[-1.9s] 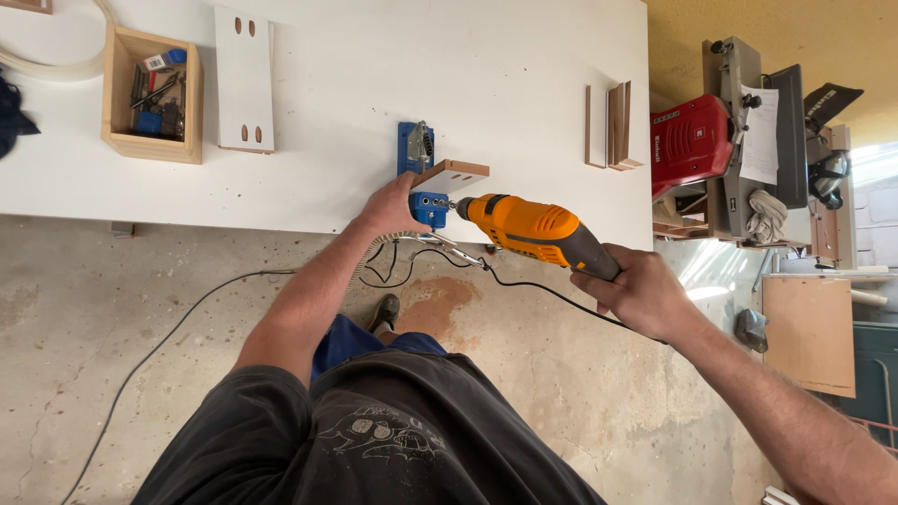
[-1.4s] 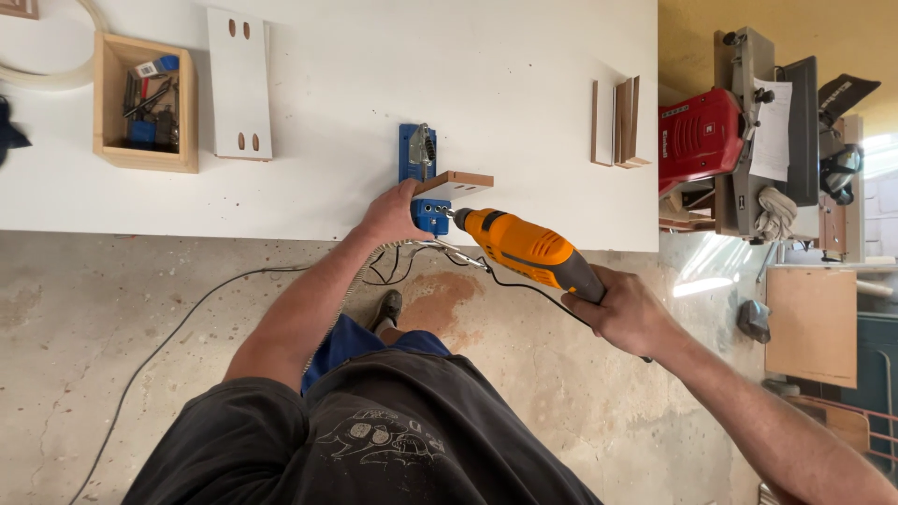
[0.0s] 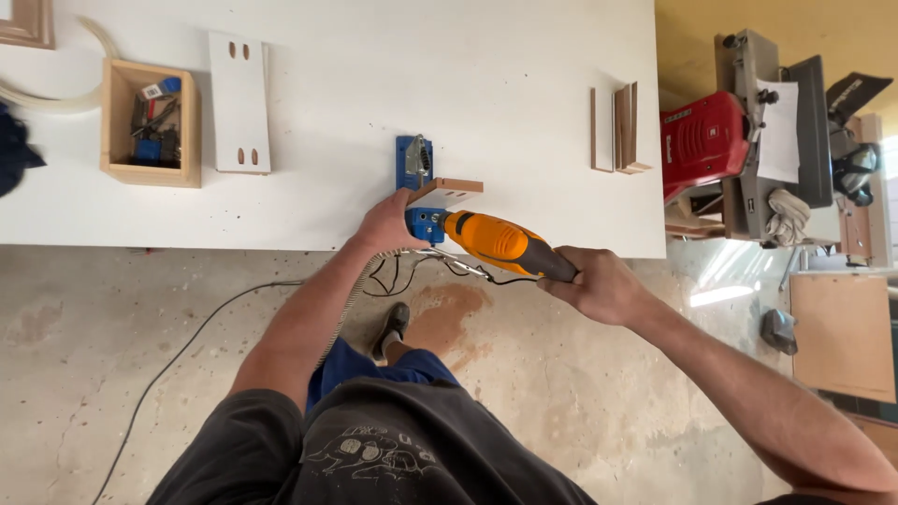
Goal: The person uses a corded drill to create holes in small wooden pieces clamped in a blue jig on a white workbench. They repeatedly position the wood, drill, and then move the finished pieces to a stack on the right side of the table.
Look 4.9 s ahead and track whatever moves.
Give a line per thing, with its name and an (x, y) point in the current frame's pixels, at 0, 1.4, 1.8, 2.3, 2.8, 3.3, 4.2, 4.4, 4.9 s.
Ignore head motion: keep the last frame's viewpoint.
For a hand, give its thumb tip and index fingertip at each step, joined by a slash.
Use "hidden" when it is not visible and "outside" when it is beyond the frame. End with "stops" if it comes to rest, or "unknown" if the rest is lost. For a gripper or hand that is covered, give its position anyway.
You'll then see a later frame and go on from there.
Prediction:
orange corded drill: (498, 241) (581, 200) (528, 145) (513, 143) stops
white board with pocket holes: (443, 192) (443, 192) (443, 192) (443, 195) (423, 196) (368, 132) (218, 90) (222, 99) (222, 99)
left hand: (429, 249)/(414, 202) (429, 254)/(408, 203) (420, 247)/(385, 195) (435, 208)/(422, 194) (418, 207)/(412, 192) (363, 137)/(339, 125) (284, 113)/(231, 76) (357, 167)/(344, 148) (408, 197)/(401, 186)
right hand: (549, 284)/(552, 273) (591, 241)/(581, 233) (542, 178)/(530, 171) (522, 173)/(513, 175) (388, 161)/(399, 151) (454, 115)/(465, 105) (547, 214)/(541, 212) (579, 176)/(588, 176) (568, 171)/(599, 166)

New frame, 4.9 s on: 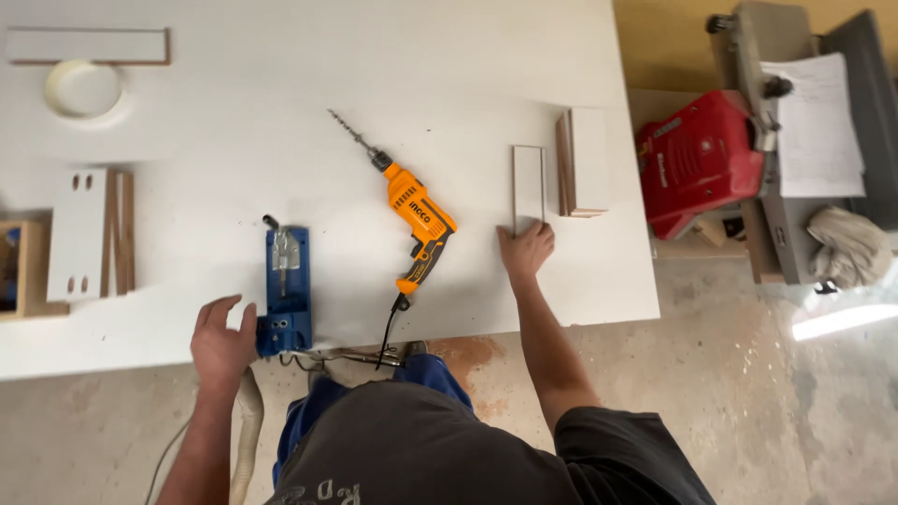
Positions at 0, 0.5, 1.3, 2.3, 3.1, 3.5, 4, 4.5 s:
white board with brown edges: (528, 188) (503, 182) (270, 291) (262, 309) (264, 310) (255, 313) (251, 313) (239, 319)
metal toggle clamp lever of the blue jig: (279, 238) (279, 238) (279, 238) (279, 238) (279, 238) (279, 238) (269, 256) (273, 259)
left hand: (253, 308)/(239, 299) (217, 305)/(205, 292) (257, 316)/(259, 296) (256, 370)/(253, 308) stops
right hand: (500, 232)/(535, 223) (513, 227)/(512, 209) (271, 311)/(293, 319) (278, 319)/(303, 321) (290, 315)/(318, 331) (275, 315)/(303, 328) (249, 252)/(245, 253) (334, 244)/(346, 228)

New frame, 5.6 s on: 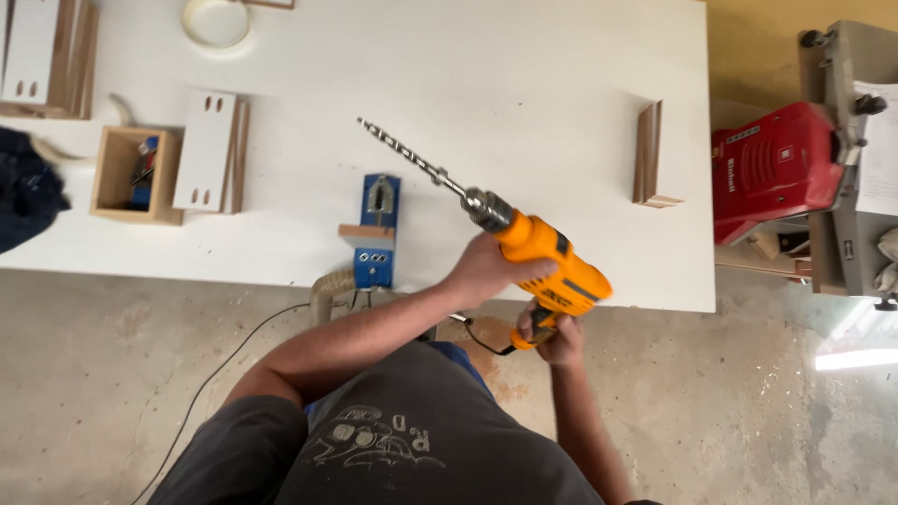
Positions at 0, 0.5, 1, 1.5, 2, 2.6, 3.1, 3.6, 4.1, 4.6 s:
orange corded drill: (550, 267) (464, 385) (436, 355) (423, 330) (388, 317) (390, 304) (396, 305) (397, 304) (403, 301) (424, 331)
left hand: (553, 268)/(543, 235) (381, 342)/(428, 352) (375, 297)/(411, 315) (362, 278)/(402, 294) (369, 309)/(374, 314) (376, 292)/(373, 236) (381, 289)/(378, 239) (380, 288)/(377, 241) stops
right hand: (568, 314)/(532, 304) (452, 473)/(457, 478) (370, 447)/(383, 477) (342, 417)/(357, 439) (350, 397)/(367, 416) (359, 373)/(378, 387) (388, 370)/(410, 371) (385, 363)/(407, 367) (392, 366)/(409, 372) (404, 421)/(424, 429)

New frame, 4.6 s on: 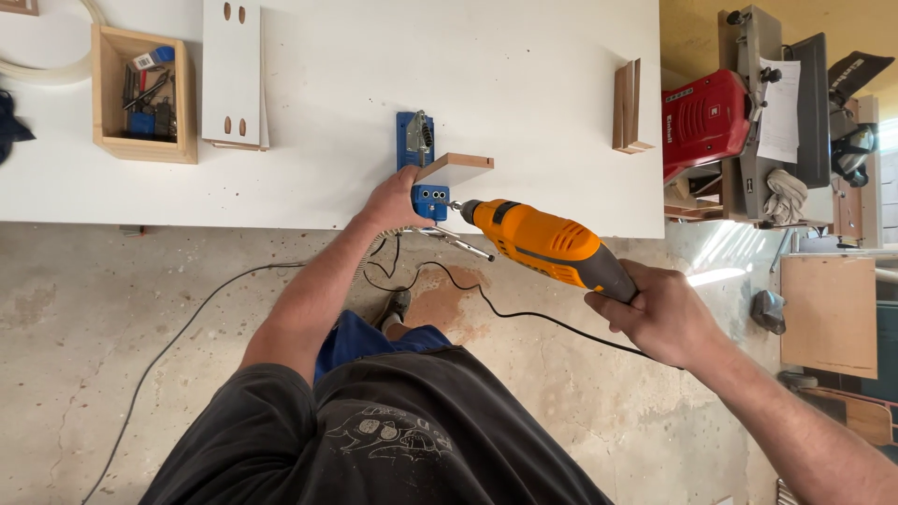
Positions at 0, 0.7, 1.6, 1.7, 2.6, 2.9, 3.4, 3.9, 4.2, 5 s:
orange corded drill: (547, 244) (541, 231) (518, 229) (516, 229) (503, 224) (503, 219) (536, 227) (652, 294) (589, 209) (542, 125)
right hand: (596, 303)/(608, 308) (584, 284)/(601, 294) (555, 277)/(570, 280) (555, 280)/(570, 280) (534, 268)/(549, 272) (549, 266)/(558, 264) (598, 278)/(599, 266) (675, 347)/(661, 330) (602, 247)/(588, 239) (560, 150)/(545, 150)

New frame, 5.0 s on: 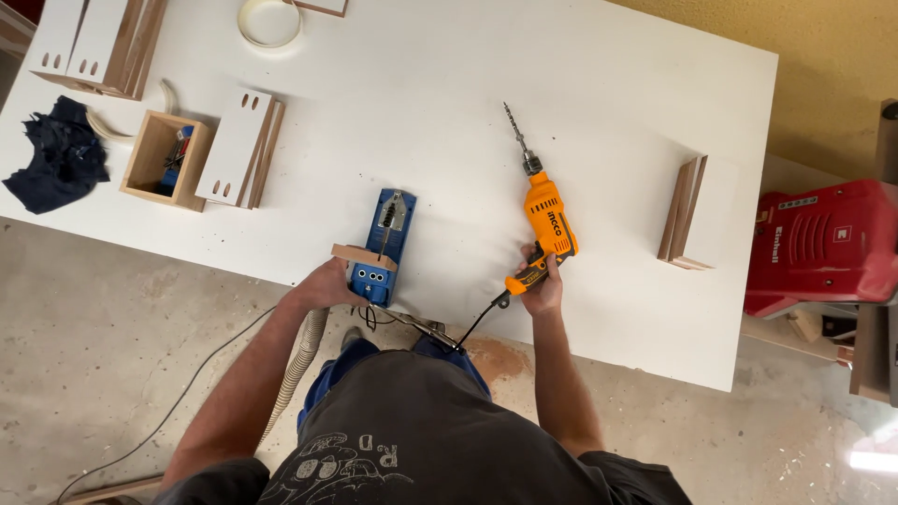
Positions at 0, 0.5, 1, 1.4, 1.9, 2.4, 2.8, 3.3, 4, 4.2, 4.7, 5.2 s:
white board with brown edges: (365, 258) (363, 258) (357, 260) (301, 190) (324, 187) (366, 240) (367, 254) (360, 255) (361, 254) (360, 255) (357, 254) (352, 255)
metal toggle clamp lever of the blue jig: (393, 212) (393, 212) (385, 207) (366, 207) stops
left hand: (373, 311)/(366, 254) (360, 271)/(360, 248) (357, 267)/(362, 259) (224, 184)/(212, 164) (346, 254)/(342, 216) (349, 260)/(353, 236) (342, 283)/(351, 249) (339, 310)/(350, 253) (347, 307)/(356, 251) (347, 308)/(355, 253) (344, 308)/(356, 251) (344, 314)/(351, 245)
right hand: (551, 252)/(535, 248) (425, 235)/(431, 220) (366, 188)/(384, 199) (475, 204)/(444, 199) (331, 238)/(345, 205) (356, 259)/(368, 255) (372, 270)/(382, 265) (362, 279)/(371, 272) (367, 279)/(377, 261) (366, 281)/(377, 261) (361, 193)/(377, 179) (374, 193)/(379, 183)

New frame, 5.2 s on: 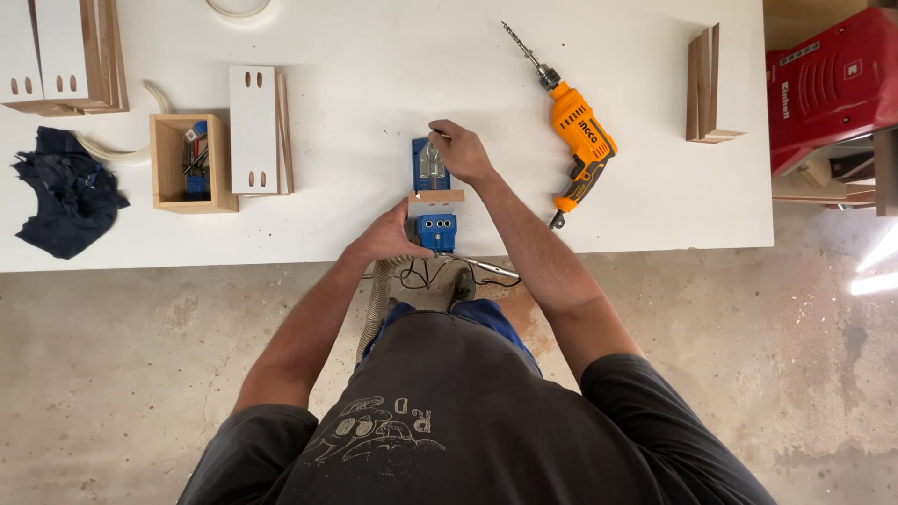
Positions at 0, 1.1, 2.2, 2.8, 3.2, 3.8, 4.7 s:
orange corded drill: (581, 129) (581, 129) (577, 127) (614, 164) (553, 298) (517, 336) (490, 294)
left hand: (443, 260)/(418, 196) (430, 255)/(418, 198) (444, 287)/(403, 289) (649, 172)/(597, 134) (524, 313)/(529, 278) (464, 266)/(512, 291) (435, 238)/(484, 254)
right hand: (432, 134)/(429, 125) (423, 144)/(418, 140) (582, 171)/(561, 180) (629, 220)/(590, 228) (588, 341)/(577, 347) (529, 421)/(553, 440) (489, 376)/(508, 395)

